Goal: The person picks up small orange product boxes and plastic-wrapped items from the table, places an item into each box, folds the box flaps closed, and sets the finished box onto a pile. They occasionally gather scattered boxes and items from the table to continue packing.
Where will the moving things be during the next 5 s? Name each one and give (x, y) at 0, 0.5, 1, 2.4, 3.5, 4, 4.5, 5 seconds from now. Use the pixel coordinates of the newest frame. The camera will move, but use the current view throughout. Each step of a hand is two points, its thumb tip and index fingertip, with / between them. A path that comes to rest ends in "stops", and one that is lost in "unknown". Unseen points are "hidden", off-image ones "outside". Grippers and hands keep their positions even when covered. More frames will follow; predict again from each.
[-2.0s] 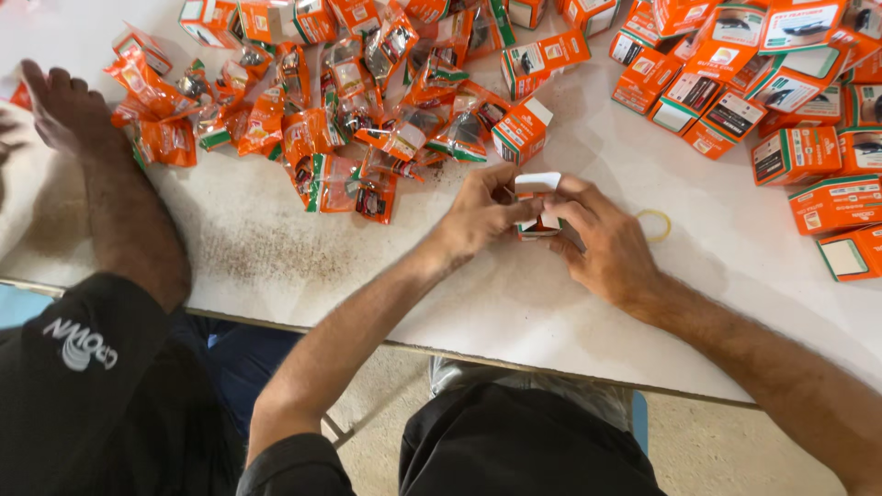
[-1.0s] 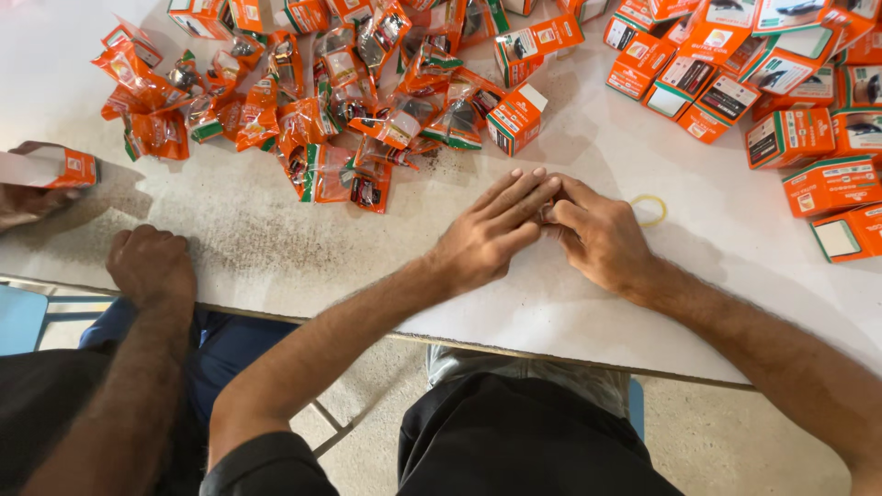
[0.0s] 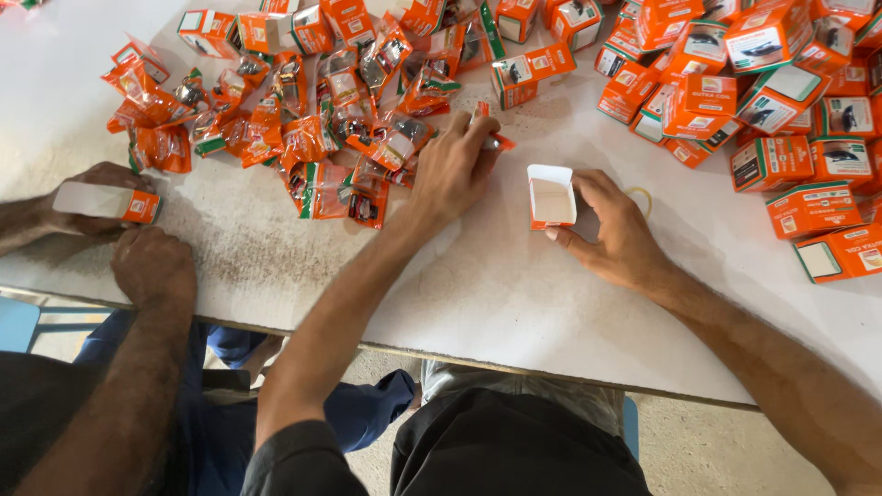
small orange product box: (553, 200) (543, 210) (541, 203) (543, 221) hidden hidden hidden hidden
small orange product box: (532, 73) (532, 73) (532, 73) (532, 73) (548, 200) (555, 191) (545, 194) (540, 201)
plastic-wrapped part in orange packet: (487, 135) (540, 210) (540, 208) hidden hidden hidden hidden hidden
plastic-wrapped part in orange packet: (391, 142) (391, 142) (391, 142) (391, 142) (383, 144) (548, 211) (552, 204) (538, 199)
left hand: (494, 151)/(503, 121) (524, 233)/(541, 202) (540, 200)/(539, 189) (539, 254)/(549, 224) (415, 137)/(403, 106) (537, 229)/(555, 198) (556, 217)/(556, 187) (543, 201)/(548, 182)
right hand: (548, 234)/(556, 182) (536, 244)/(544, 198) (536, 237)/(575, 186) (540, 240)/(552, 207) (544, 235)/(562, 169) (548, 235)/(553, 187) (541, 236)/(550, 178) (540, 238)/(563, 180)

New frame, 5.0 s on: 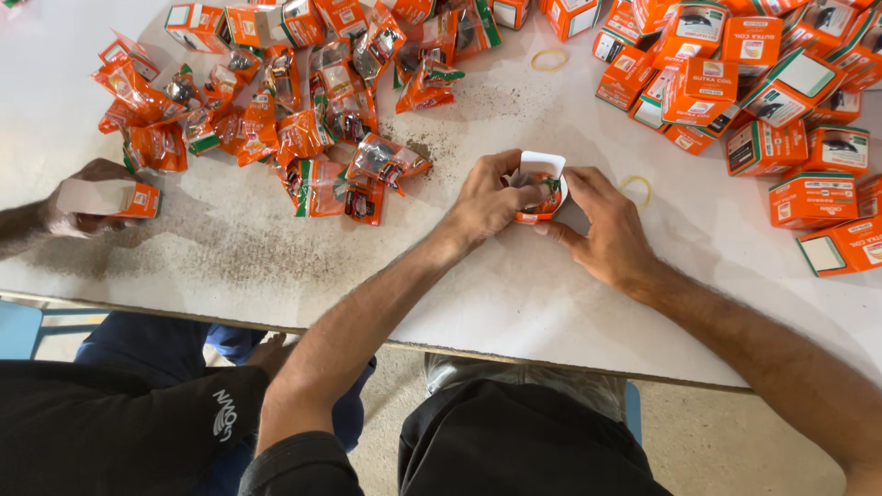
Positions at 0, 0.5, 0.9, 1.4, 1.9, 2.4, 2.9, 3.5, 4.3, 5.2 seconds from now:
small orange product box: (539, 192) (539, 193) (551, 199) (545, 201) (581, 140) hidden hidden hidden hidden hidden
small orange product box: hidden hidden hidden hidden hidden (558, 159) (539, 189) (538, 168) (530, 196) (539, 199)
plastic-wrapped part in orange packet: (389, 161) (389, 161) (389, 161) (389, 161) (389, 161) (389, 161) (393, 161) (543, 192) (529, 195) hidden
left hand: (542, 191)/(547, 171) (518, 185)/(542, 179) (540, 186)/(546, 163) (545, 222)/(545, 198) (510, 184)/(525, 151) (507, 156)/(556, 137) (411, 187)/(424, 158) (536, 223)/(551, 200) (526, 191)/(518, 185) (536, 215)/(540, 181)
right hand: (540, 229)/(562, 169) (552, 231)/(547, 182) (555, 230)/(558, 209) (549, 225)/(571, 184) (591, 170)/(591, 149) (569, 197)/(620, 116) (542, 221)/(551, 174) (541, 227)/(541, 180) (537, 230)/(536, 187) (535, 228)/(554, 193)

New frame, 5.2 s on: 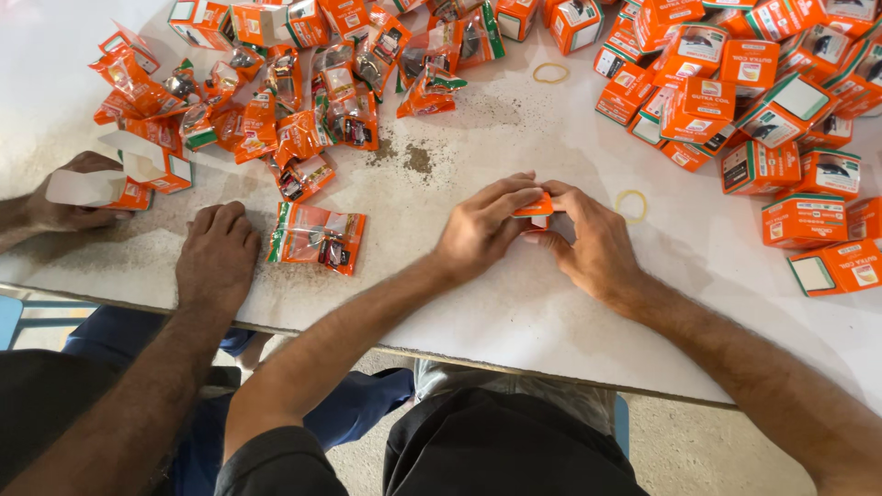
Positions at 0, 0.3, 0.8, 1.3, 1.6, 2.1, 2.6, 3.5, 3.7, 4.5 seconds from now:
small orange product box: (535, 208) (531, 208) (618, 106) hidden hidden hidden hidden hidden hidden hidden
small orange product box: hidden hidden hidden hidden (557, 185) (501, 195) (481, 199) (438, 182) (434, 182) (464, 203)
plastic-wrapped part in orange packet: (430, 92) (430, 92) (430, 92) (430, 92) (430, 92) (429, 176) (516, 198) (454, 177) (450, 183) hidden
left hand: (531, 223)/(537, 191) (530, 231)/(532, 207) (490, 160)/(502, 134) unknown
right hand: (530, 236)/(550, 203) (531, 233)/(556, 194) (597, 169)/(611, 135) (544, 226)/(577, 154) (549, 210)/(569, 158) (503, 228)/(517, 176) (478, 240)/(489, 188) (459, 225)/(464, 178) (458, 212)/(454, 179) (465, 229)/(484, 194)

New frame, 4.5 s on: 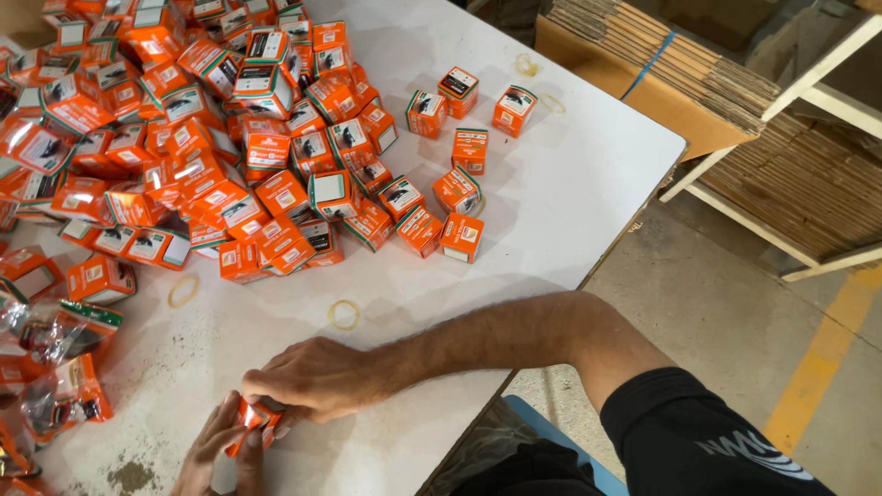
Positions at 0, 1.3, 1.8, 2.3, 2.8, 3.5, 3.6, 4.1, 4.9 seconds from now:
small orange product box: hidden (53, 240) (162, 266) (290, 339) (305, 357) (287, 366) (286, 366) (284, 372) (295, 373)
plastic-wrapped part in orange packet: hidden (82, 392) (82, 392) (94, 377) (279, 393) (287, 372) (287, 370) (281, 377) hidden
left hand: (256, 426)/(245, 420) (150, 222)/(102, 198) (194, 292)/(148, 268) (142, 389)/(115, 325) (293, 405)/(268, 393) (294, 360)/(271, 352) (291, 361)/(256, 356) (284, 374)/(285, 344) (318, 387)/(294, 366)
right hand: (281, 436)/(259, 399) (328, 362)/(276, 335) (326, 352)/(287, 309) (315, 355)/(283, 317) (335, 369)/(297, 336) (330, 382)/(288, 342) (332, 383)/(291, 342) (333, 374)/(291, 356) (333, 370)/(318, 328)

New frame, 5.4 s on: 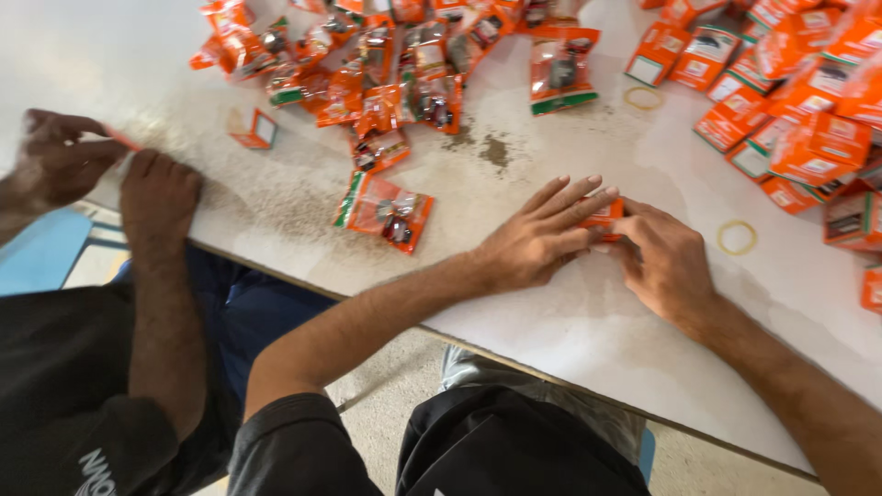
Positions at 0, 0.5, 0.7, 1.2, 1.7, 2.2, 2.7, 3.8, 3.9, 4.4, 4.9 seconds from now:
small orange product box: (601, 218) (678, 120) stops
small orange product box: (252, 128) (252, 128) (252, 128) (378, 154) (604, 210) (596, 212) (600, 211) (587, 216) (587, 215) (591, 221) (602, 215)
plastic-wrapped part in orange packet: (562, 69) (562, 69) (562, 69) (562, 69) (574, 67) (576, 183) (603, 224) (580, 226) hidden hidden hidden
plastic-wrapped part in orange packet: (384, 211) (431, 194) (438, 131) (440, 142) stops
left hand: (583, 256)/(605, 233) (437, 205)/(411, 160) (438, 129)/(403, 74) (396, 168)/(380, 153) (580, 91)/(592, 38) (560, 213)/(561, 188) (584, 235)/(595, 198) (590, 209)/(575, 208) (590, 215)/(574, 204) (580, 243)/(587, 222) (540, 240)/(555, 213)
right hand: (611, 248)/(614, 225) (603, 232)/(621, 179) (608, 233)/(628, 174) (576, 253)/(599, 183) (596, 238)/(619, 183) (586, 246)/(608, 198) (578, 253)/(600, 202) (587, 246)/(596, 218) (586, 249)/(599, 221) (586, 247)/(618, 213) (634, 235)/(629, 213)

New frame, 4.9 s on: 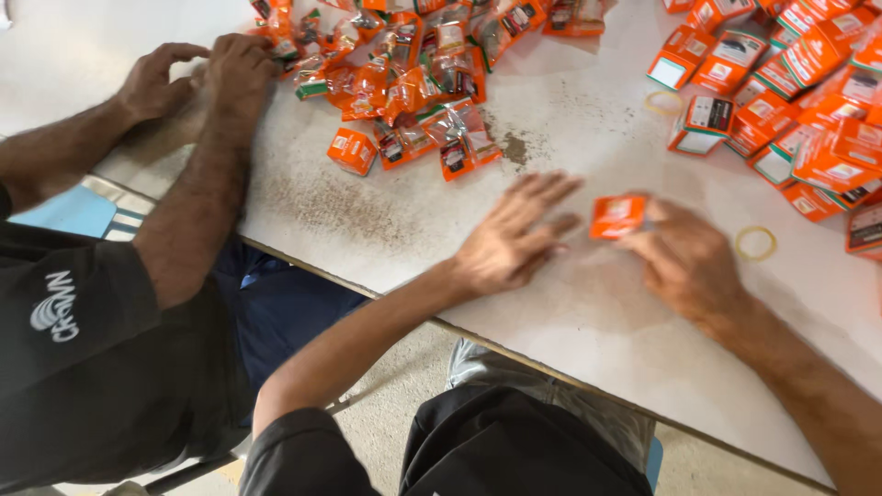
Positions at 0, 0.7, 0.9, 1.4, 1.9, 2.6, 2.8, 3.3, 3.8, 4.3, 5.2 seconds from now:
small orange product box: hidden outside (602, 144) (601, 211) (615, 227) (598, 207) (598, 208) (602, 217) (601, 225) (761, 113) hidden
plastic-wrapped part in orange packet: (462, 139) (462, 139) (462, 139) (475, 150) (625, 234) (607, 210) (605, 210) hidden hidden hidden hidden
heap of orange product boxes: (799, 96) (799, 96) (799, 96) (799, 96) (799, 96) (799, 96) (799, 96) (799, 96) (799, 96) (799, 96) outside
left hand: (555, 241)/(571, 214) outside (604, 146)/(594, 120) (448, 161)/(497, 139) (575, 241)/(608, 230) (591, 204)/(590, 196) (586, 208)/(592, 200) (592, 212)/(616, 186) (590, 247)/(590, 234) (629, 213)/(628, 115) (771, 175)/(794, 68)
right hand: (650, 240)/(646, 218) (608, 239)/(633, 175) (595, 253)/(642, 166) (590, 243)/(620, 197) (603, 251)/(622, 207) (588, 247)/(628, 191) (591, 248)/(608, 198) (589, 246)/(621, 215) (593, 246)/(626, 208) (778, 205)/(856, 151) outside

